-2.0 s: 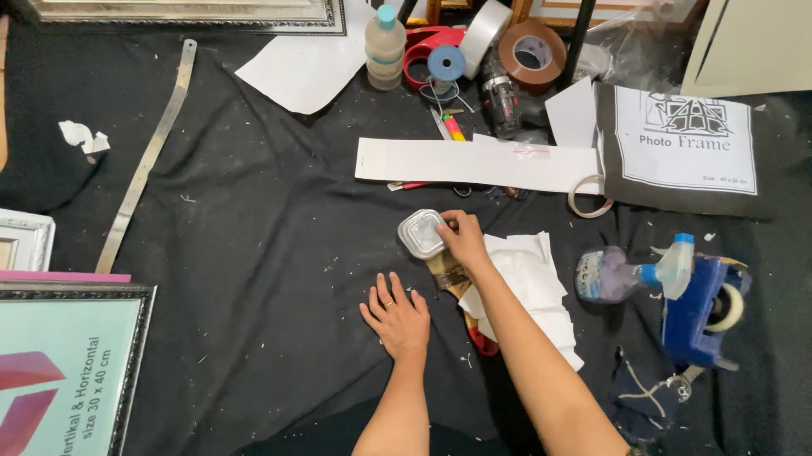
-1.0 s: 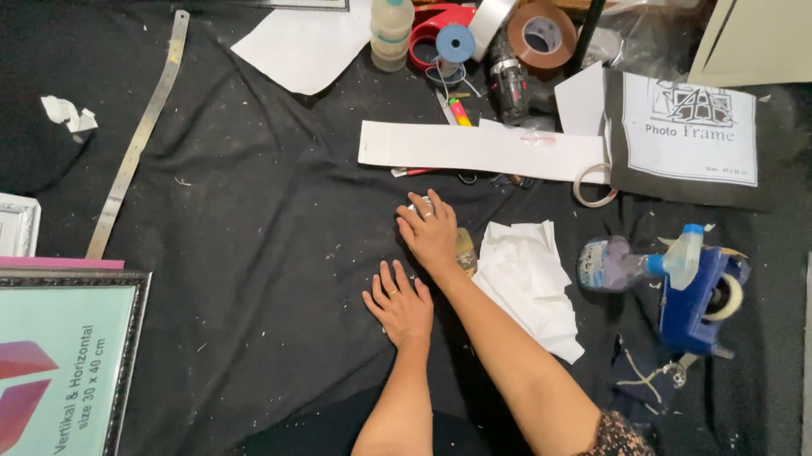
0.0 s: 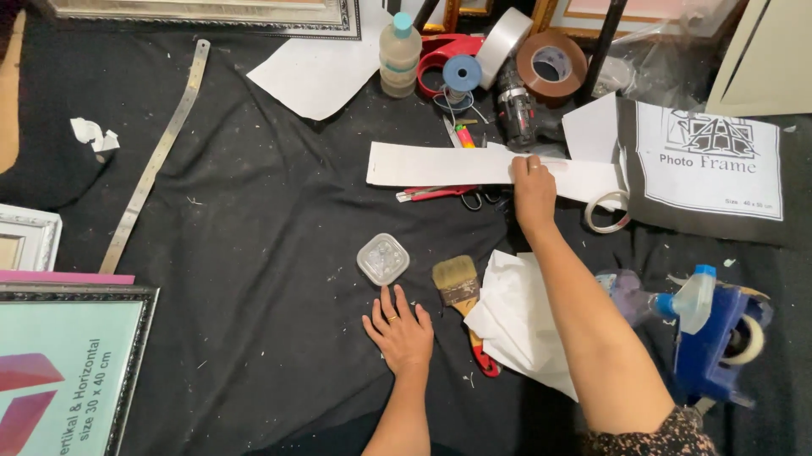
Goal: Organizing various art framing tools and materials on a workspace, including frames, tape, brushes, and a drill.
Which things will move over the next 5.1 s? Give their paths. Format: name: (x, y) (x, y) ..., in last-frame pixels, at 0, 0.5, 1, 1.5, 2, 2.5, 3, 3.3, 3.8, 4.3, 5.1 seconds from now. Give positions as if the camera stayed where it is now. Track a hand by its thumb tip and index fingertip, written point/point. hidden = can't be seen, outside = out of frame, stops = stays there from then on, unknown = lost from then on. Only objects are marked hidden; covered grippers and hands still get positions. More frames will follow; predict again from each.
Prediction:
long white paper strips: (495, 168) (459, 229) (448, 229) (451, 235) (443, 267) (437, 310) (406, 350) (398, 329) (346, 349) stops
left hand: (417, 304)/(397, 286) (417, 303)/(398, 286) (418, 301)/(399, 283) (417, 301)/(398, 284) (409, 284)/(397, 289) (405, 319)/(396, 304) (363, 351)/(364, 337) (363, 321)/(357, 312) (314, 339)/(313, 334) (275, 348)/(269, 340) (336, 344)/(335, 344)
right hand: (520, 174)/(518, 165) (426, 254)/(414, 196) (495, 202)/(515, 193) (537, 171)/(542, 165) (675, 208)/(696, 214) outside (318, 371)/(308, 359) (373, 308)/(370, 288) (370, 339)/(375, 323) (380, 338)/(379, 341) (417, 318)/(418, 319)

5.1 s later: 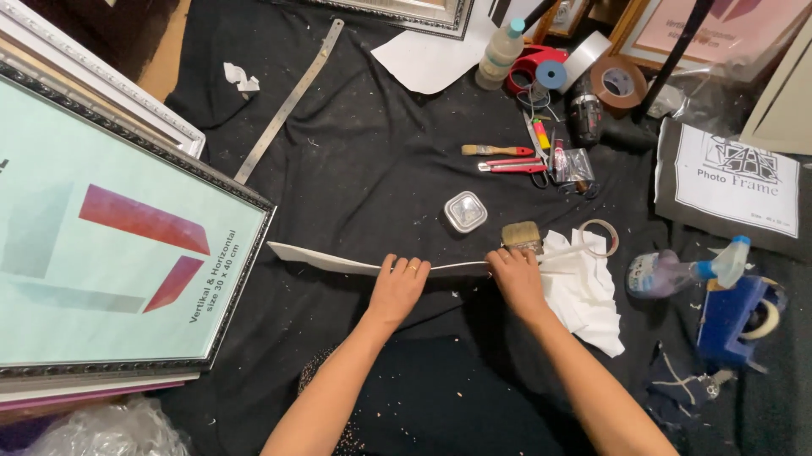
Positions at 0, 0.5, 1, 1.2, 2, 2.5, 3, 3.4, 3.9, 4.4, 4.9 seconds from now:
long white paper strips: (431, 269) (426, 267) (422, 250) (397, 279) outside outside outside outside outside hidden hidden
left hand: (424, 268)/(423, 268) (405, 269)/(409, 268) (384, 229)/(388, 221) (352, 268)/(375, 247) outside/(205, 454) outside outside outside (362, 312)/(336, 269) (445, 251)/(425, 233) (444, 249)/(422, 231)
right hand: (487, 265)/(489, 264) (501, 270)/(489, 257) (441, 288)/(447, 251) (443, 309)/(432, 271) (267, 452)/(248, 410) outside outside (325, 435)/(313, 425) (499, 332)/(494, 323) (541, 276)/(539, 273) (568, 93)/(575, 96)

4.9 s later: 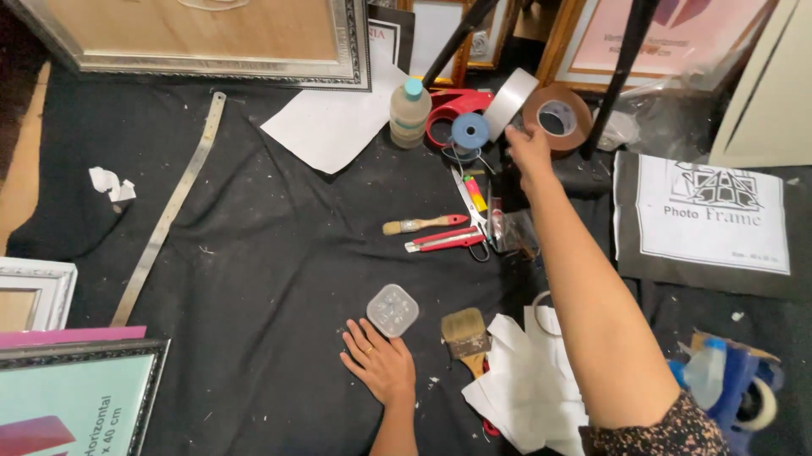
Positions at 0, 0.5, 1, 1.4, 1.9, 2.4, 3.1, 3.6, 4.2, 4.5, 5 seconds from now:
clear packing tape roll: (510, 101) (511, 152) (478, 263) (373, 266) (360, 268) stops
black cordless drill: (510, 186) (510, 186) (510, 186) (510, 186) (549, 251) (549, 248) (449, 279) (449, 291) stops
red handheld tape dispenser: (450, 114) (450, 114) (450, 114) (450, 114) (450, 114) (450, 114) (450, 114) (450, 114) (462, 116) (489, 87) (539, 239)
blue spool of white cord: (469, 133) (469, 133) (469, 133) (469, 133) (469, 133) (469, 133) (469, 133) (469, 133) (469, 133) (453, 151) (489, 200)
right hand: (510, 129)/(522, 125) (527, 149)/(515, 150) (484, 270)/(487, 268) (357, 308)/(361, 281) (551, 275)/(539, 237) (540, 283)/(541, 230) (414, 309)/(443, 263) (465, 237)/(474, 231) (442, 151)/(442, 144) (475, 121)/(478, 110) (524, 297)/(522, 280)

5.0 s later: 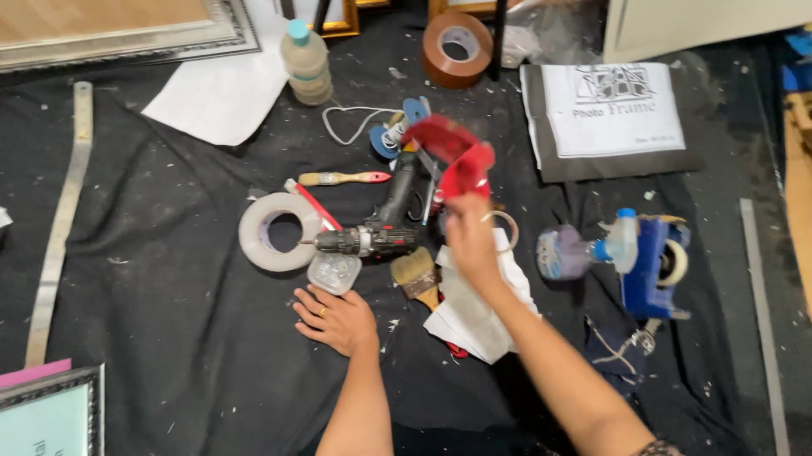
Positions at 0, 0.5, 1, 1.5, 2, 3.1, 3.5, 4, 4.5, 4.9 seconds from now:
red handheld tape dispenser: (457, 158) (446, 234) (446, 234) (446, 234) (446, 234) (472, 218) (493, 314) (472, 366) (474, 382) (491, 388)
blue spool of white cord: (398, 129) (440, 156) stops
brown packing tape roll: (457, 48) (457, 48) (459, 47) (469, 165) (464, 357) (362, 399) (384, 406) outside (389, 441) (401, 397)
left hand: (337, 289)/(310, 284) (337, 292)/(308, 289) (347, 290)/(312, 285) (338, 285)/(311, 284) (494, 344)/(496, 344) (352, 389)/(335, 383) (321, 380)/(357, 386) (330, 448)/(369, 423) (348, 399)/(362, 382) (344, 376)/(362, 365)
right hand: (451, 217)/(446, 202) (445, 151)/(447, 156) (444, 90)/(460, 70) (536, 141)/(502, 146) (507, 310)/(485, 321) (461, 226)/(464, 226) (522, 312)/(510, 301) (506, 362)/(488, 367) (509, 367)/(486, 389) (546, 371)/(503, 402)

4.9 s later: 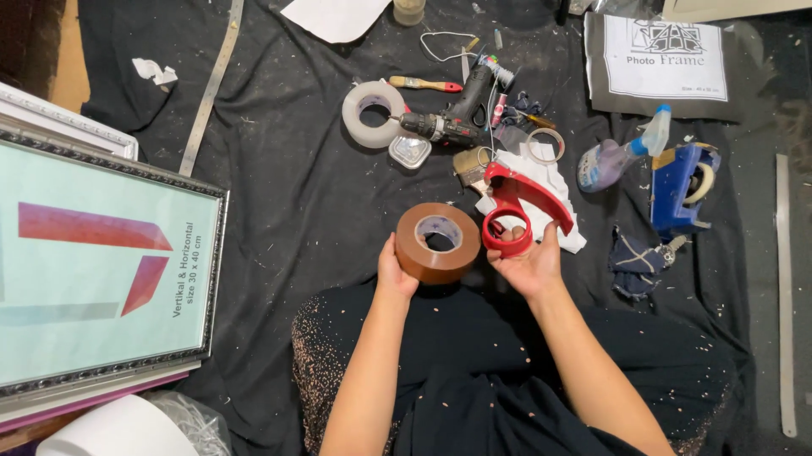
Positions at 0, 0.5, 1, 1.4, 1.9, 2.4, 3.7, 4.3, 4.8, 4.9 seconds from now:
red handheld tape dispenser: (515, 213) (443, 214) (432, 216) (441, 217) (439, 211) (432, 222) (388, 214) (369, 220) (327, 217) (326, 204)
brown packing tape roll: (438, 242) (437, 255) (431, 247) (434, 244) (446, 237) (438, 247) (397, 236) (377, 237) (344, 230) (343, 212)
wide paintbrush with red handle: (475, 170) (475, 170) (475, 170) (475, 170) (475, 170) (475, 170) (475, 170) (471, 198) (497, 186) (491, 182)
crumpled white cloth: (538, 190) (538, 190) (538, 190) (538, 190) (538, 190) (538, 190) (519, 204) (528, 209) stops
left hand: (392, 231)/(407, 229) (399, 228)/(416, 232) (402, 228)/(412, 229) (417, 232)/(425, 231) (418, 237)/(421, 225) (439, 236)/(414, 229) (382, 229)/(360, 225) (362, 236)/(337, 229) (329, 238)/(300, 245) (355, 197)/(329, 202)
right hand: (561, 220)/(522, 232) (457, 226)/(454, 227) (441, 254)/(434, 238) (425, 275)/(431, 237) (462, 236)/(471, 219) (443, 260)/(461, 235) (517, 221)/(524, 209) (481, 233)/(493, 210) (501, 195)/(511, 185) (494, 186)/(502, 179)

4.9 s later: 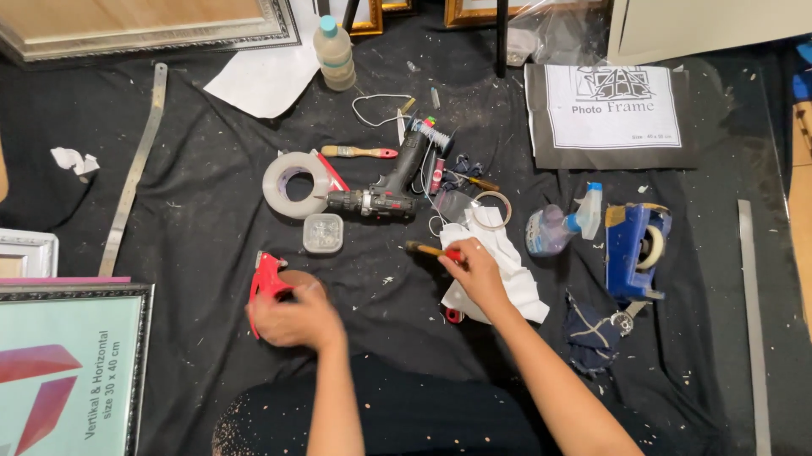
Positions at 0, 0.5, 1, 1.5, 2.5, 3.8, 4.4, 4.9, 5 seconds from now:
wide paintbrush with red handle: (438, 252) (490, 148) (506, 101) (484, 133) (481, 50) (377, 15) (344, 38) (359, 53) (374, 69)
small clear plastic container of hardware: (520, 46) (520, 46) (517, 47) (494, 83) (404, 254) stops
left hand: (290, 282)/(263, 290) (387, 257)/(371, 244) (389, 260)/(373, 242) (389, 257)/(373, 243) (369, 232)/(353, 227) stops
right hand: (439, 261)/(447, 252) (501, 101)/(502, 101) (529, 49)/(536, 60) (516, 97)/(518, 98) (479, 57)/(490, 55) (396, 18)/(393, 16) (355, 51)/(357, 48) (321, 43)/(322, 9) (310, 51)/(320, 9)

